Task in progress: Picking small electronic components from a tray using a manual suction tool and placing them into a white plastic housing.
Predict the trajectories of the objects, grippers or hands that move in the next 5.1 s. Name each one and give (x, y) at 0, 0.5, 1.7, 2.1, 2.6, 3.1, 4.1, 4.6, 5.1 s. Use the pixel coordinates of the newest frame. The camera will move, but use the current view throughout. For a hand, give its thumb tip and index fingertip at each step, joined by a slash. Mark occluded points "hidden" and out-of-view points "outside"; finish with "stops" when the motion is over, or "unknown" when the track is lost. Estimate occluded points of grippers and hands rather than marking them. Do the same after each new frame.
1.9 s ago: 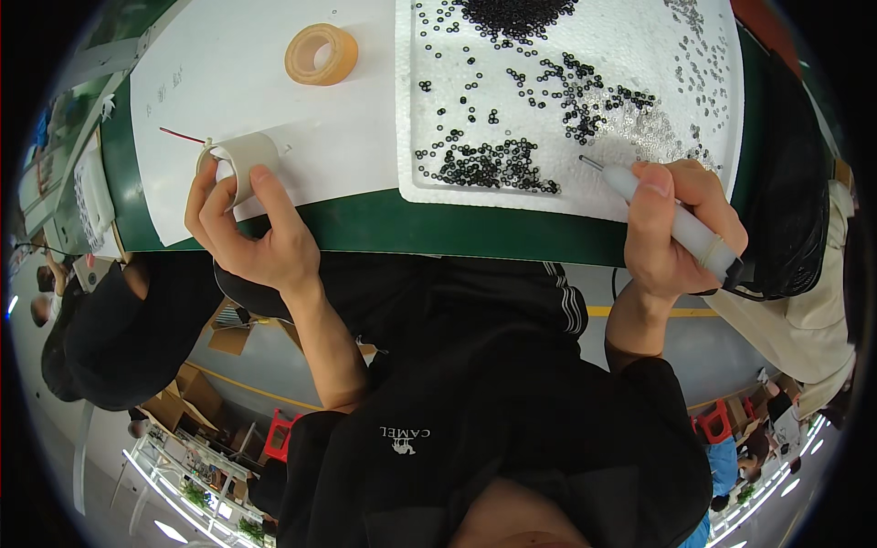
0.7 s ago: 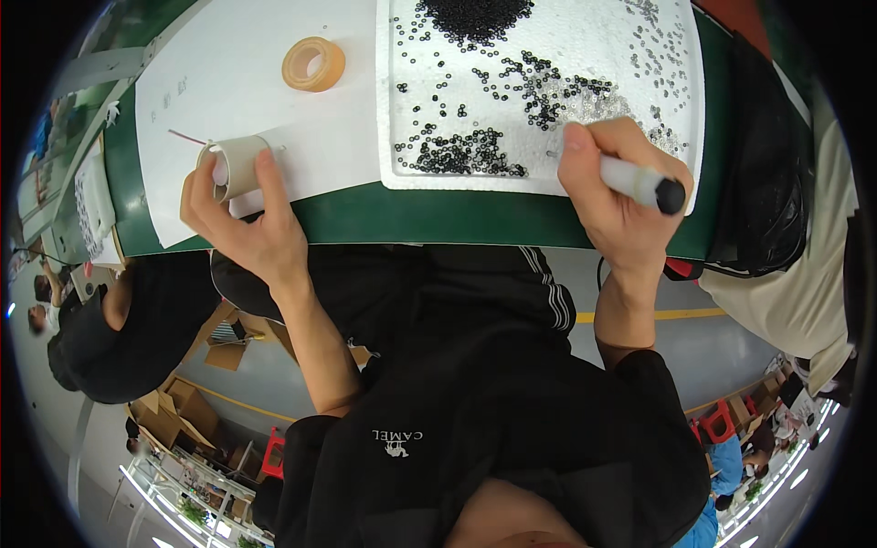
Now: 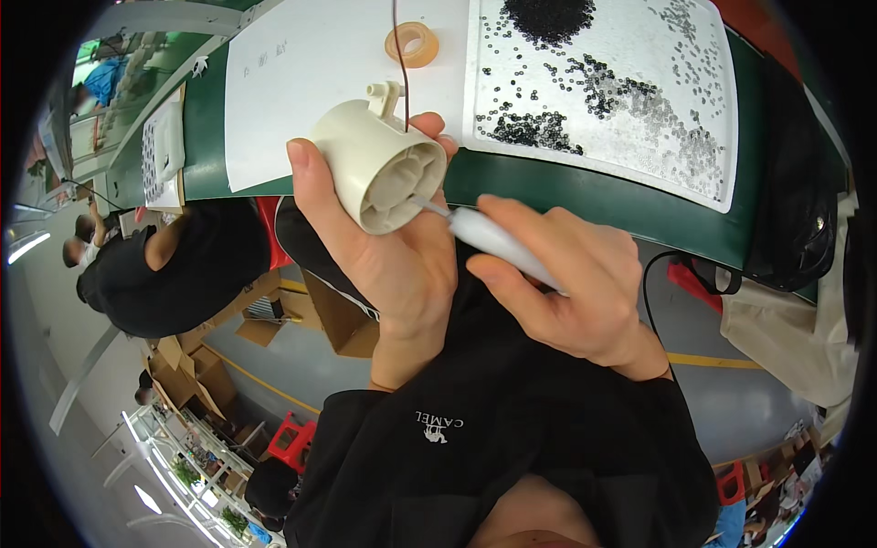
white pen-shaped suction tool: (510, 249) (480, 234) (802, 143) (826, 173) (788, 126) (784, 182) (686, 178) (675, 192) (641, 221)
white cylindrical plastic housing with red wire: hidden hidden hidden hidden outside outside (331, 110) stops
left hand: (277, 162)/(355, 107) (307, 158)/(356, 143) (447, 137)/(465, 69) (406, 11)/(402, 6) unknown
right hand: (491, 247)/(503, 200) (468, 239)/(482, 194) (816, 136)/(783, 93) (824, 165)/(798, 150) (766, 132)/(781, 124) (816, 195)/(789, 152) (665, 126)/(669, 152) (649, 136)/(661, 153) (624, 214)/(619, 183)

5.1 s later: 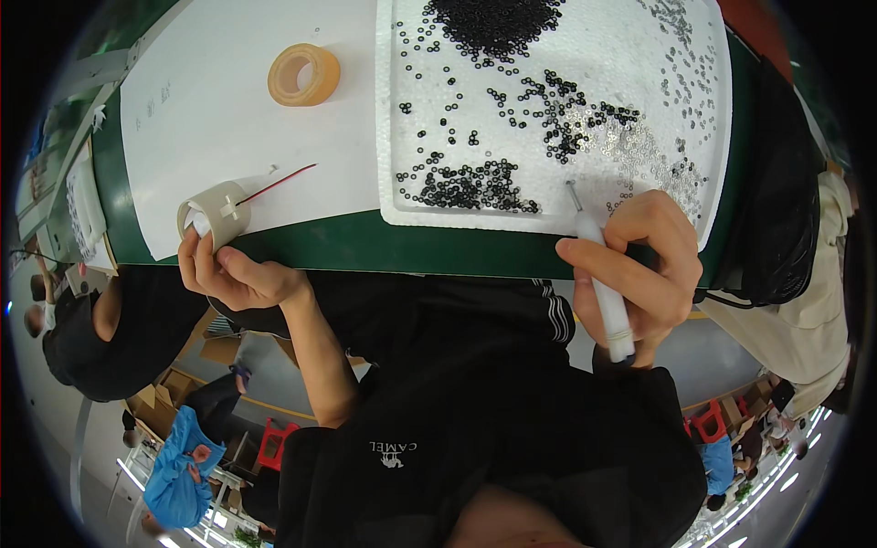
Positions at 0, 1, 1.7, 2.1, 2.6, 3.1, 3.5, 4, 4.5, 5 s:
white pen-shaped suction tool: (604, 284) (642, 261) (655, 231) (656, 233) (471, 295) (362, 354) (389, 390) (337, 360) (568, 260) hidden
white cylindrical plastic housing with red wire: (214, 216) (209, 222) (209, 223) (197, 213) (190, 241) (229, 277) (275, 260) (291, 266) (504, 235) hidden
left hand: (222, 253)/(204, 231) (221, 253)/(204, 229) (223, 240)/(205, 223) (245, 189)/(198, 194) (149, 252)/(172, 206) (149, 329)/(185, 296) (194, 377)/(204, 354) (211, 435)/(210, 422) (470, 366)/(455, 291) (390, 322)/(404, 246)
right hand: (583, 268)/(581, 240) (614, 225)/(627, 194) (603, 184)/(612, 178) (600, 202)/(596, 184) (464, 310)/(448, 250) (348, 352)/(331, 324) (341, 389)/(311, 351) (348, 391)/(334, 360) (533, 318)/(509, 248) unknown

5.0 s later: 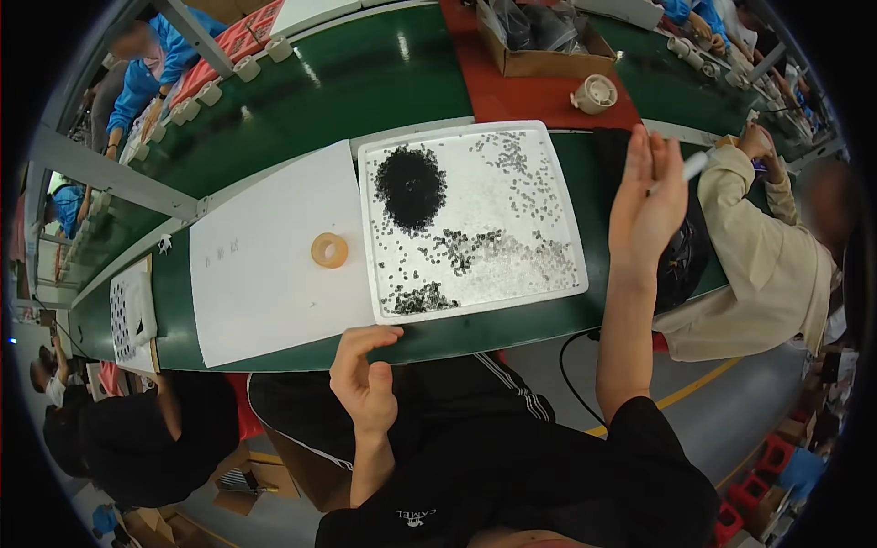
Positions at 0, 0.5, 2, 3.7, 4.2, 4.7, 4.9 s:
white pen-shaped suction tool: (689, 169) (667, 259) (629, 273) (535, 273) (530, 273) (528, 277) (521, 278)
white cylindrical plastic housing with red wire: (278, 49) (278, 49) (257, 232) (288, 317) stops
left hand: (378, 360)/(387, 335) (312, 330)/(324, 326) (221, 274)/(214, 266) (300, 318)/(277, 316) (300, 318)/(277, 316) unknown
right hand: (670, 152)/(652, 138) (642, 231)/(634, 237) (637, 263)/(639, 261) (507, 252)/(517, 270) (498, 252)/(508, 262) (492, 259)/(509, 271) (481, 261)/(497, 270)

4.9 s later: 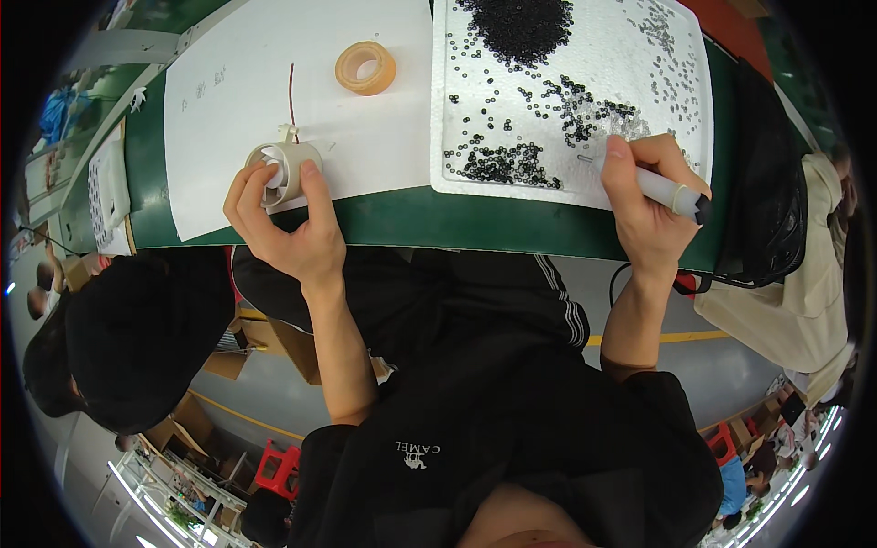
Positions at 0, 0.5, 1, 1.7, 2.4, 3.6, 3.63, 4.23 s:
white pen-shaped suction tool: (655, 186) (581, 285) (423, 285) (463, 259) (503, 234) (743, 232) (739, 235) (702, 280)
white cylindrical plastic housing with red wire: (286, 173) (282, 198) (326, 189) (355, 229) (363, 177) hidden hidden hidden
left hand: (310, 164)/(273, 163) (206, 230)/(241, 183) (204, 251)/(253, 190) (251, 327)/(266, 287) (277, 180)/(315, 159) (255, 83)/(248, 82) (255, 41)/(245, 41) unknown
right hand: (609, 140)/(622, 160) (604, 311)/(564, 256) (431, 286)/(416, 238) (418, 318)/(396, 327) (490, 214)/(444, 244) (735, 223)/(754, 215) (730, 231)/(751, 225) (680, 272)/(706, 278)

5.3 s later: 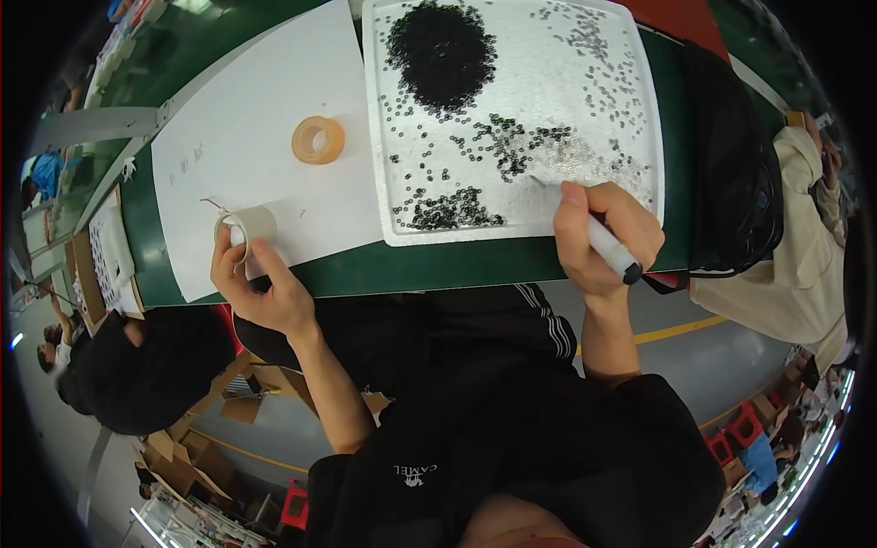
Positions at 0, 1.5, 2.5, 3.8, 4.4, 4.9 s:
white pen-shaped suction tool: (600, 238) (607, 233) (608, 236) (570, 223) (586, 218) (615, 217)
right hand: (575, 183)/(577, 197) (586, 188)/(583, 193) (591, 190)/(589, 198) (525, 182)/(544, 205) (554, 178)/(556, 201) (595, 174)/(588, 193)

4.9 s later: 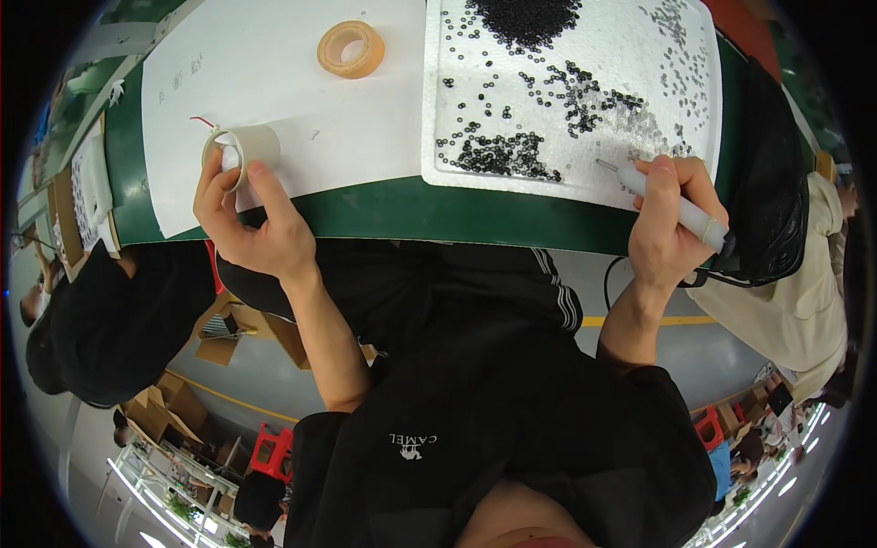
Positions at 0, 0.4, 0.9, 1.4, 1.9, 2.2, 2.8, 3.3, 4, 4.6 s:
white pen-shaped suction tool: (671, 205) (672, 193) (575, 292) (469, 337) (462, 357) (462, 330) (565, 249) (635, 175) (633, 149) (664, 155)
white cylindrical plastic housing with red wire: (243, 155) (236, 148) (273, 204) (318, 240) (329, 262) (320, 269) (331, 175) (457, 153) (542, 143) (590, 171)
left hand: (257, 163)/(232, 169) (264, 139)/(219, 146) (177, 228)/(241, 153) (210, 265)/(272, 181) (246, 265)/(274, 227) (229, 284)/(258, 221) (222, 170)/(287, 119) (401, 137)/(445, 92) (519, 173)/(489, 99) (521, 184)/(551, 142)
right hand: (662, 156)/(647, 173) (630, 158)/(627, 163) (591, 324)/(550, 244) (481, 338)/(442, 281) (475, 340)/(431, 293) (462, 317)/(408, 260) (530, 281)/(516, 240) (551, 232)/(586, 180) (526, 211)/(599, 114) (581, 253)/(635, 127)

